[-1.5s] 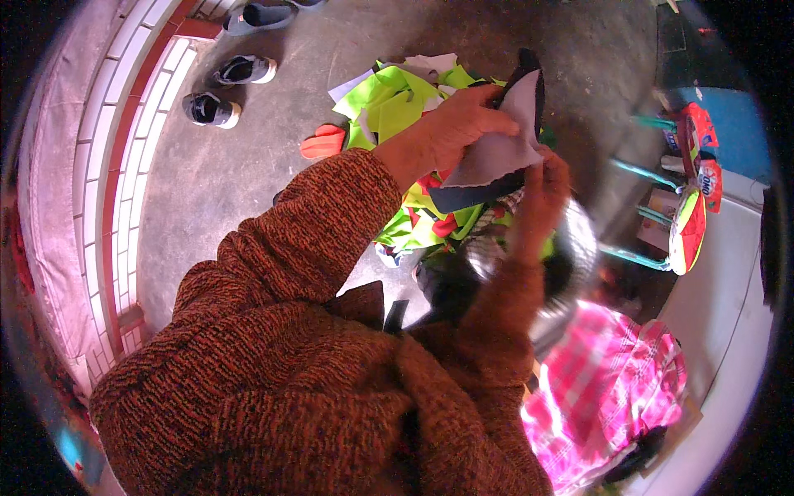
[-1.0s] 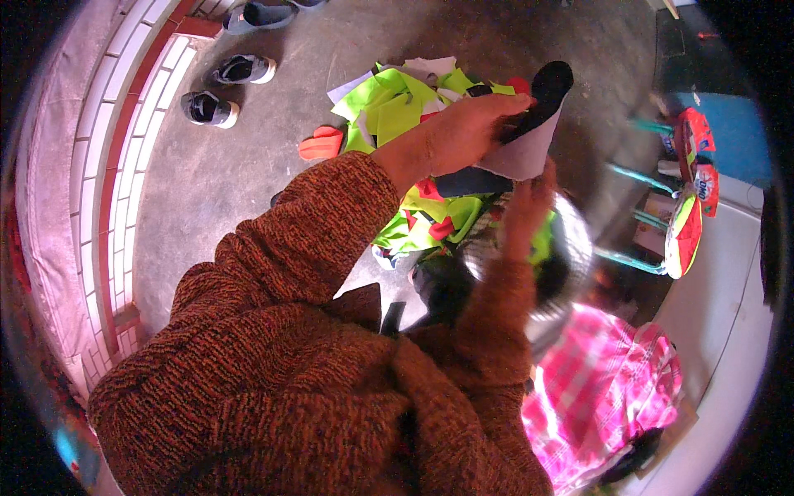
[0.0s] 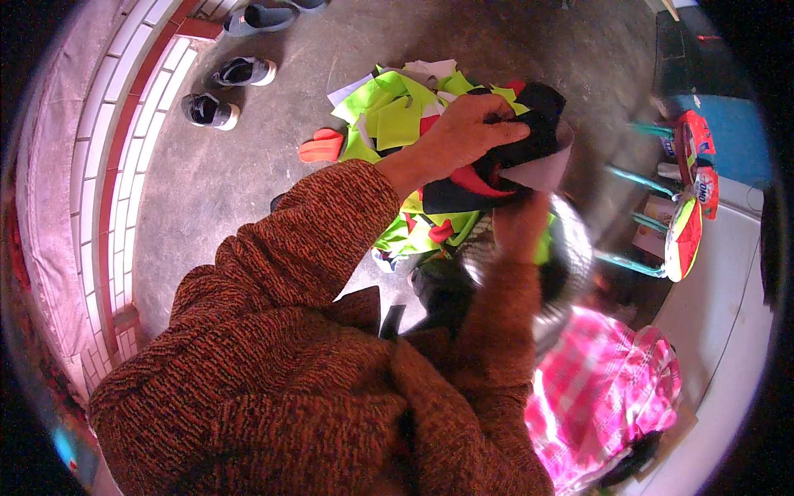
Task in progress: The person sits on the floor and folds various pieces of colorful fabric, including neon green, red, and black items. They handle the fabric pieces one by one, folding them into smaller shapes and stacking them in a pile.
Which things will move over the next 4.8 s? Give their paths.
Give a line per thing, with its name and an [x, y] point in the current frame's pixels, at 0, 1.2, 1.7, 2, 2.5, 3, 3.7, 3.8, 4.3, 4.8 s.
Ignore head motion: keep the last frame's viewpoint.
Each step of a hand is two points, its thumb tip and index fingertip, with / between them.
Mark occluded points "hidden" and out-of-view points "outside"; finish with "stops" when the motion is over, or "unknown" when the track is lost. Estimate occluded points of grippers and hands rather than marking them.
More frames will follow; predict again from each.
black and pale pink fabric scraps: [515, 151] [518, 169] [528, 173] [530, 174] [518, 176] [523, 193] [505, 171] [507, 170] [516, 166] [518, 138]
left hand: [523, 135]/[515, 128] [524, 158]/[526, 146] [523, 167]/[507, 145] [522, 152]/[505, 121] [517, 161]/[506, 142] [519, 175]/[516, 162] [516, 153]/[506, 141] [515, 153]/[505, 138] [514, 168]/[503, 146] [504, 139]/[484, 108]
right hand: [506, 181]/[527, 151] [569, 165]/[557, 140] [556, 172]/[556, 129] [564, 180]/[541, 146] [549, 175]/[553, 164] [569, 198]/[567, 175] [539, 192]/[552, 148] [520, 183]/[551, 146] [571, 183]/[557, 154] [573, 189]/[565, 173]

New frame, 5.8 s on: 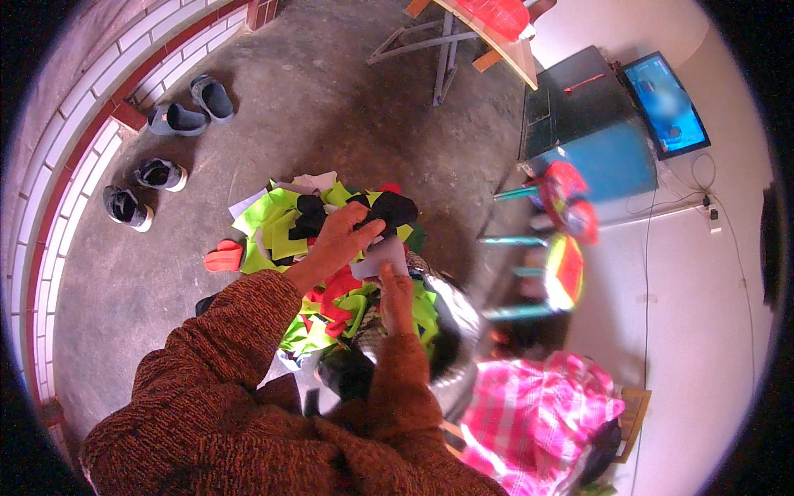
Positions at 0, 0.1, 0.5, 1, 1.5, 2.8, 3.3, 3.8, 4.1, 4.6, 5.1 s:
black and pale pink fabric scraps: [387, 233] [383, 234] [387, 243] [395, 260] [491, 310] hidden hidden hidden hidden hidden hidden
left hand: [379, 228]/[363, 228] [381, 236]/[368, 226] [383, 253]/[374, 231] [384, 276]/[380, 260] [384, 253]/[380, 244] [311, 276]/[306, 265] [199, 321]/[194, 250] unknown
right hand: [382, 265]/[375, 258] [382, 265]/[370, 259] [388, 267]/[374, 264] [397, 262]/[385, 253] [492, 314]/[484, 318] [386, 382]/[395, 375] stops

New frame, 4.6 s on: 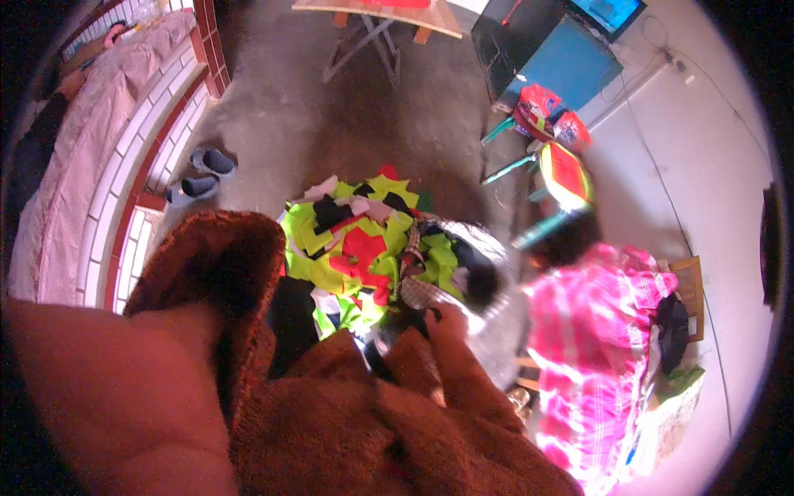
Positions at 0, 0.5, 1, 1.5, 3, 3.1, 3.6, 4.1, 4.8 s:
left hand: outside/[262, 437] [308, 460]/[335, 348] [334, 460]/[379, 360] [363, 460]/[421, 376] [491, 453]/[533, 409] [481, 453]/[523, 411] [376, 238]/[381, 233] [327, 205]/[328, 202] [322, 191]/[323, 189]
right hand: [430, 315]/[436, 307] [430, 314]/[436, 307] [429, 313]/[435, 307] [433, 313]/[438, 307] [434, 303]/[438, 295] [434, 306]/[437, 298] [430, 312]/[435, 302] [418, 315]/[424, 304] [378, 262]/[370, 232]

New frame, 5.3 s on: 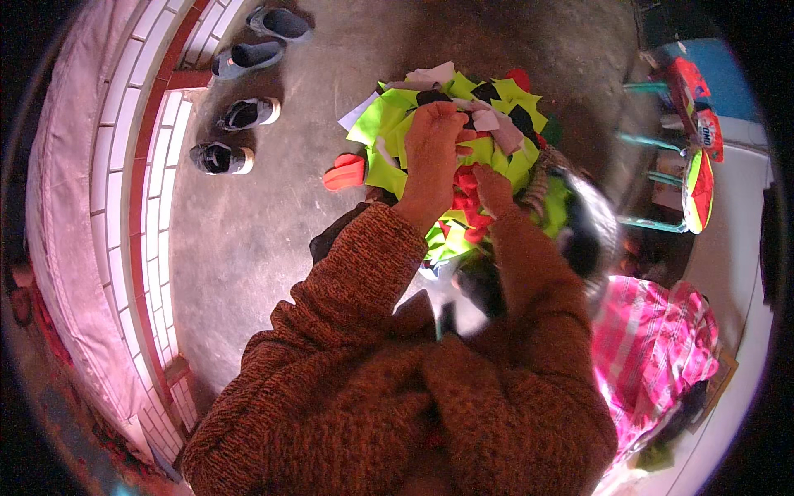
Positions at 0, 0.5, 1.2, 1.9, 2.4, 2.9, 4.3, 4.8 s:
red and neon green fabric scraps: [466, 188] [528, 155] [535, 156] [527, 146] [508, 135] [503, 137] [523, 141] [514, 153]
left hand: [457, 116]/[456, 107] [481, 128]/[485, 115] [537, 148]/[535, 138] [512, 118]/[517, 114] [493, 103]/[497, 100] [483, 96]/[490, 93] [508, 116]/[508, 113] [492, 103]/[491, 108]
right hand: [475, 185]/[472, 164] [548, 175]/[553, 147] [529, 161]/[530, 139] [544, 146]/[542, 132] [513, 153]/[524, 122] [544, 158]/[551, 138] [556, 156]/[556, 134] [580, 163]/[568, 144]

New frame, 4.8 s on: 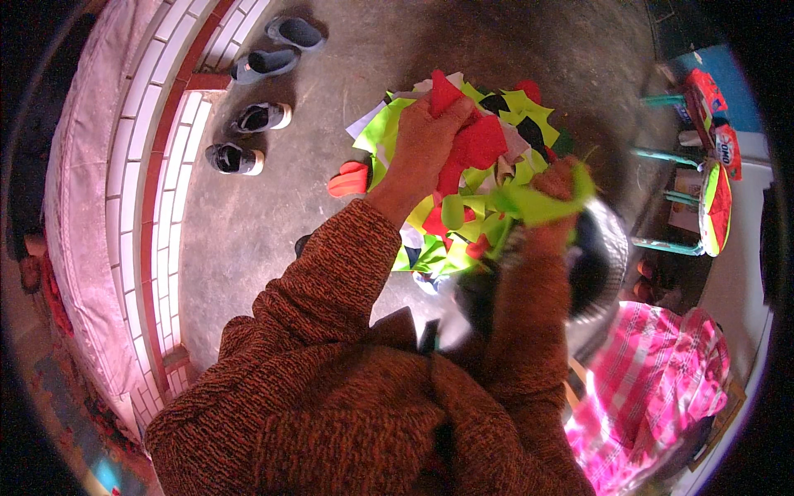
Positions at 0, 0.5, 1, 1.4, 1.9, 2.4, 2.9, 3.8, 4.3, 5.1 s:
red and neon green fabric scraps: [490, 151] [486, 161] [484, 162] [474, 158] [455, 158] [462, 163] [471, 164] [468, 148] [468, 154] [478, 156]
left hand: [469, 102]/[472, 108] [478, 110]/[481, 121] [445, 86]/[449, 98] [403, 71]/[413, 81] [446, 86]/[453, 96] [484, 118]/[478, 111] [489, 144]/[483, 111] [435, 92]/[433, 73] [439, 100]/[438, 76] [481, 130]/[477, 106]
right hand: [576, 169]/[563, 148] [529, 155]/[509, 140] [580, 167]/[561, 147] [558, 169]/[559, 154] [447, 183]/[456, 158] [457, 175]/[460, 164] [470, 171]/[470, 164] [575, 162]/[555, 147] [570, 170]/[561, 164] [487, 168]/[491, 147]

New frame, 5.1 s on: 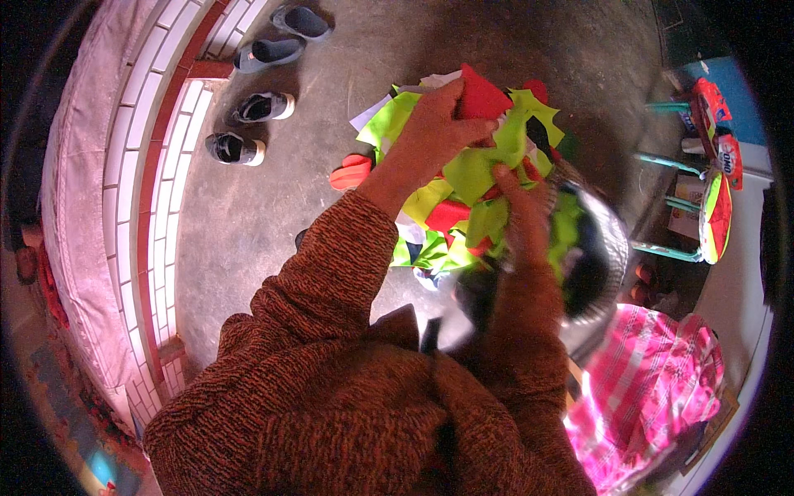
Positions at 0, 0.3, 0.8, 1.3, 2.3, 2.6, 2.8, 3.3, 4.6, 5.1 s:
red and neon green fabric scraps: [490, 155] [518, 167] [511, 161] [549, 190] [573, 235] stops
pale pink fabric pieces: hidden hidden hidden [451, 166] [451, 166] [451, 166] [451, 166] [491, 135] [519, 129] [522, 131]
left hand: [494, 129]/[490, 104] [484, 115]/[487, 102] [499, 178]/[514, 138] [482, 110]/[486, 96] [431, 67]/[437, 62] [429, 69]/[435, 63] [429, 70]/[434, 65] [424, 69]/[433, 66] [495, 137]/[494, 129] [510, 163]/[506, 137]
right hand: [498, 167]/[501, 146] [560, 169]/[550, 151] [512, 179]/[529, 130] [576, 200]/[587, 171] [550, 220]/[553, 197] [475, 171]/[482, 131] [457, 161]/[462, 138] [497, 136]/[494, 126] [525, 152]/[524, 139] [521, 154]/[517, 143]

